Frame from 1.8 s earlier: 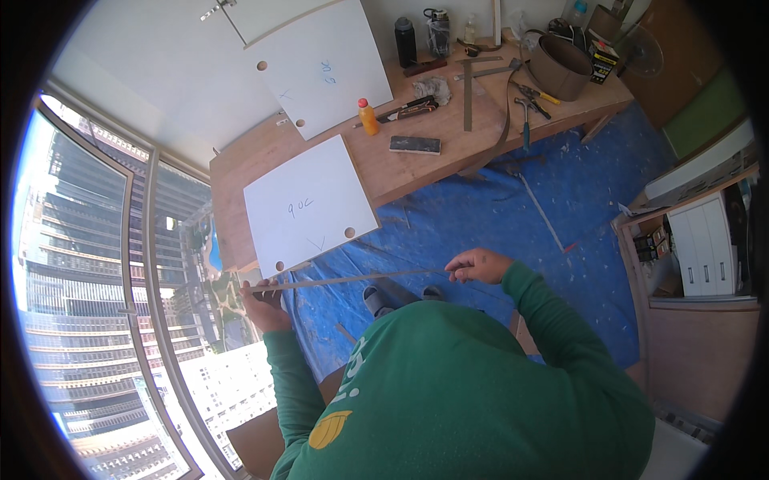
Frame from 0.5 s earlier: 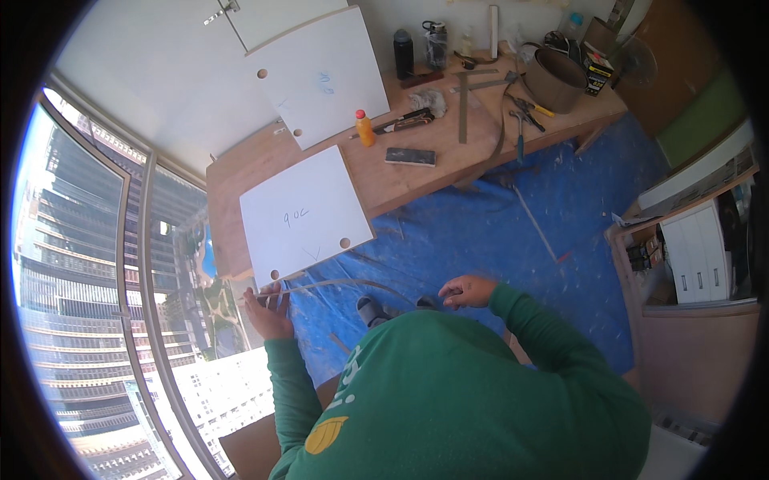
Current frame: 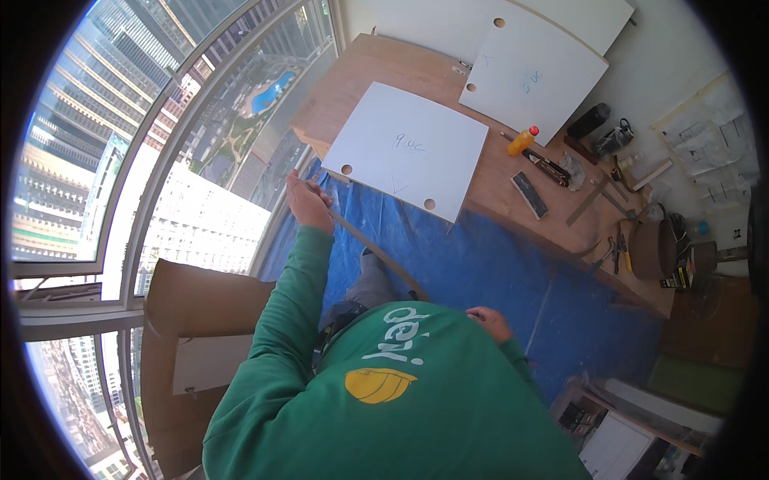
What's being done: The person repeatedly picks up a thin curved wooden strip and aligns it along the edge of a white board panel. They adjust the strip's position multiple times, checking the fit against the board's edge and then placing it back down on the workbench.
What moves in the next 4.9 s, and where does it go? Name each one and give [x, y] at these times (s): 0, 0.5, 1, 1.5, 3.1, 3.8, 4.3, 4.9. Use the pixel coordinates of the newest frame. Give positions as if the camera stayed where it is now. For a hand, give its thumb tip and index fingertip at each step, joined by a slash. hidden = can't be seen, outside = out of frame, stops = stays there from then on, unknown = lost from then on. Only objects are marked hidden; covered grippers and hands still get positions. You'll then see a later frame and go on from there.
long brown edge banding strip: [382, 256] [387, 258] [384, 239] [345, 251] [337, 241] [333, 237] [330, 231] [330, 230]
left hand: [290, 176]/[298, 169] [265, 175]/[271, 172] [314, 187]/[316, 187] [333, 175]/[333, 178] stops
right hand: [467, 316]/[466, 312] [475, 226]/[476, 223] [368, 123]/[364, 109] [352, 119]/[349, 107] stops

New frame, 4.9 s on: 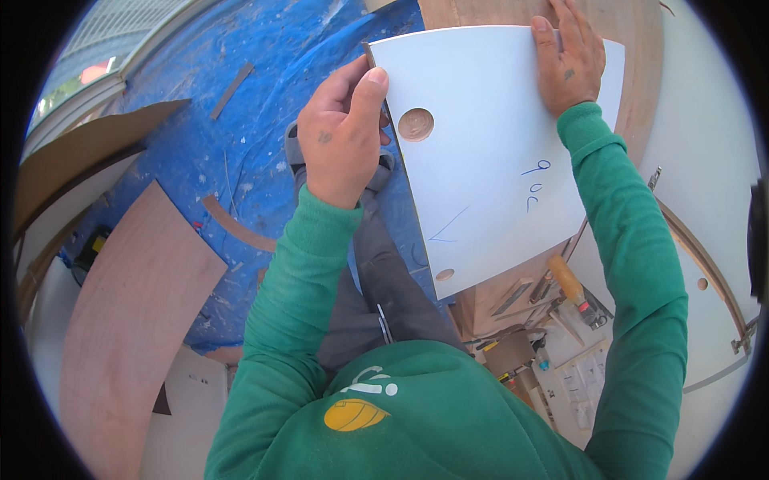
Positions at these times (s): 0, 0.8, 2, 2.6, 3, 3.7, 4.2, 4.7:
long brown edge banding strip: [257, 241] [263, 219] [261, 220] [275, 221] [278, 229] [281, 232] [392, 117] [395, 117]
left hand: [376, 72]/[377, 60] [370, 59]/[373, 52] [371, 57]/[386, 54] [387, 95]/[384, 82] [389, 95]/[384, 81] [391, 95]/[386, 81] [394, 135]/[387, 119] [399, 135]/[390, 121]

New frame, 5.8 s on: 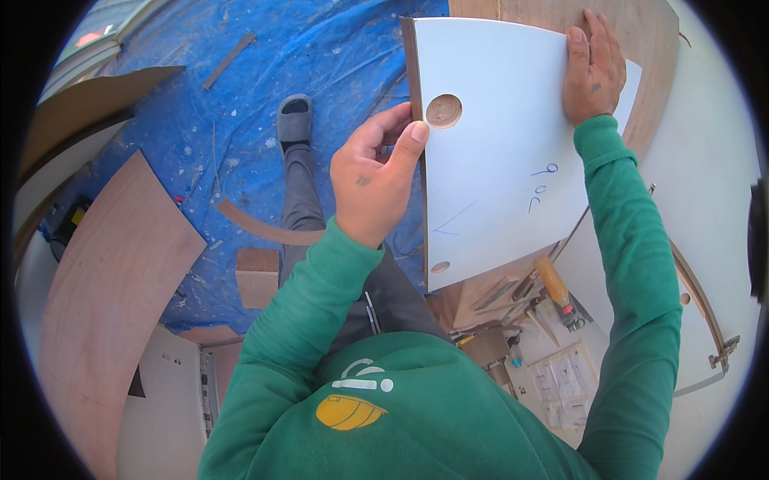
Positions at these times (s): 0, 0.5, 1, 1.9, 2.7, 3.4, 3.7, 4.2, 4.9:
long brown edge banding strip: [416, 108] [418, 132] [418, 133] [419, 158] [421, 158] [421, 160] [422, 163] [424, 172] [423, 172]
left hand: [422, 124]/[411, 109] [423, 154]/[412, 135] [423, 153]/[413, 135] [425, 184]/[412, 159] [429, 183]/[414, 158] [429, 182]/[416, 157] [430, 189]/[417, 161] [432, 208]/[420, 182] [429, 210]/[414, 176]

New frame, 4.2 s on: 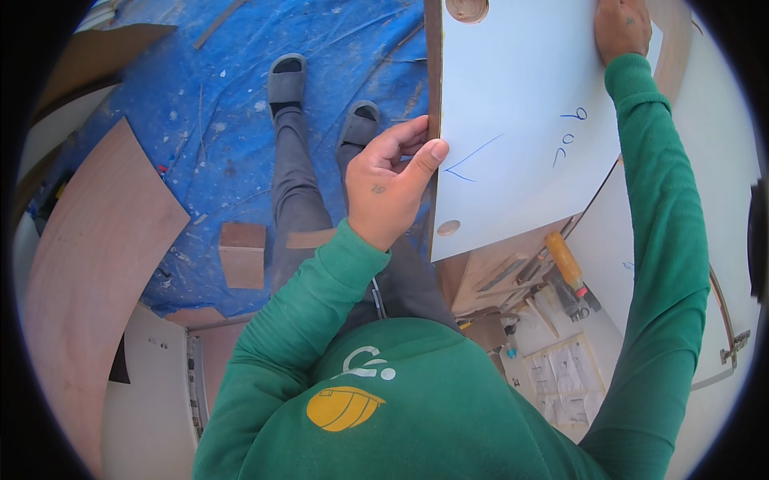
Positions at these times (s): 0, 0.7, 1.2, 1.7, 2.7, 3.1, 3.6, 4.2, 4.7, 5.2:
long brown edge banding strip: [434, 102] [433, 100] [434, 93] [435, 103] [434, 109] [420, 119] [426, 130] [426, 176] [426, 190] [426, 196]
left hand: [444, 142]/[428, 119] [441, 145]/[422, 106] [444, 157]/[440, 111] [437, 173]/[428, 154] [428, 211]/[422, 193] [419, 209]/[412, 188] [425, 204]/[417, 172] [427, 205]/[421, 177] [425, 221]/[419, 196] [429, 224]/[425, 201]
right hand: outside outside outside outside outside [526, 135]/[551, 93] [529, 121]/[561, 86] [531, 115]/[564, 81] [533, 113]/[565, 78] unknown

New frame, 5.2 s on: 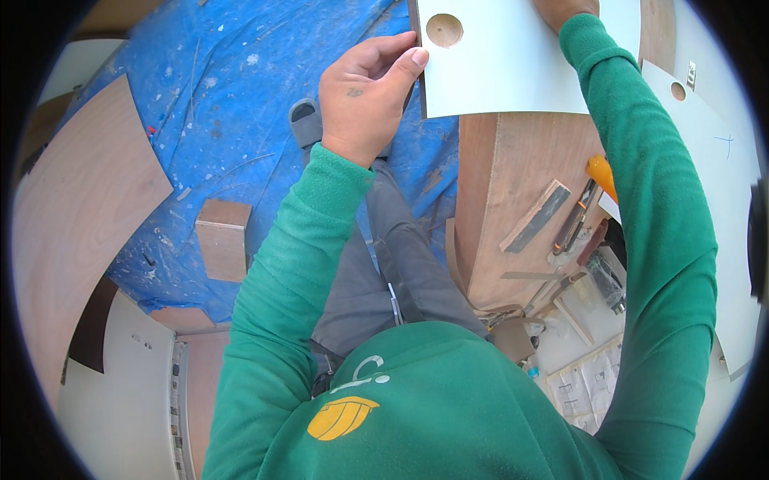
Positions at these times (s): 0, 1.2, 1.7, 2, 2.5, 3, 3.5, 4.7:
long brown edge banding strip: [413, 14] [418, 36] [414, 36] [414, 37] [413, 32] [412, 9] outside outside
left hand: [422, 52]/[415, 36] [428, 106]/[419, 89] [422, 110]/[415, 90] [417, 121]/[413, 98] [438, 134]/[417, 87] [450, 91]/[412, 30] outside unknown

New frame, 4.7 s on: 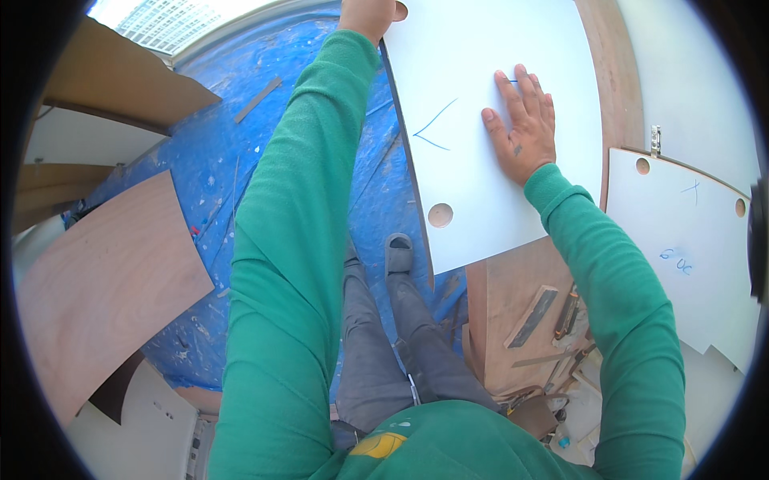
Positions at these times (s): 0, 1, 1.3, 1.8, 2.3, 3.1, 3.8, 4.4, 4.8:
left hand: outside [393, 8]/outside [424, 87]/[380, 58] [453, 193]/[404, 150] [418, 121]/[396, 90] [413, 280]/[408, 258] [361, 342]/[357, 344] [232, 321]/[231, 324] [75, 182]/[79, 184]
right hand: [486, 112]/[499, 74] [489, 110]/[499, 71] [486, 110]/[497, 71] [487, 110]/[498, 71] [488, 108]/[498, 68] [495, 104]/[504, 66] [494, 112]/[503, 75] [477, 121]/[489, 80] [480, 102]/[490, 120]

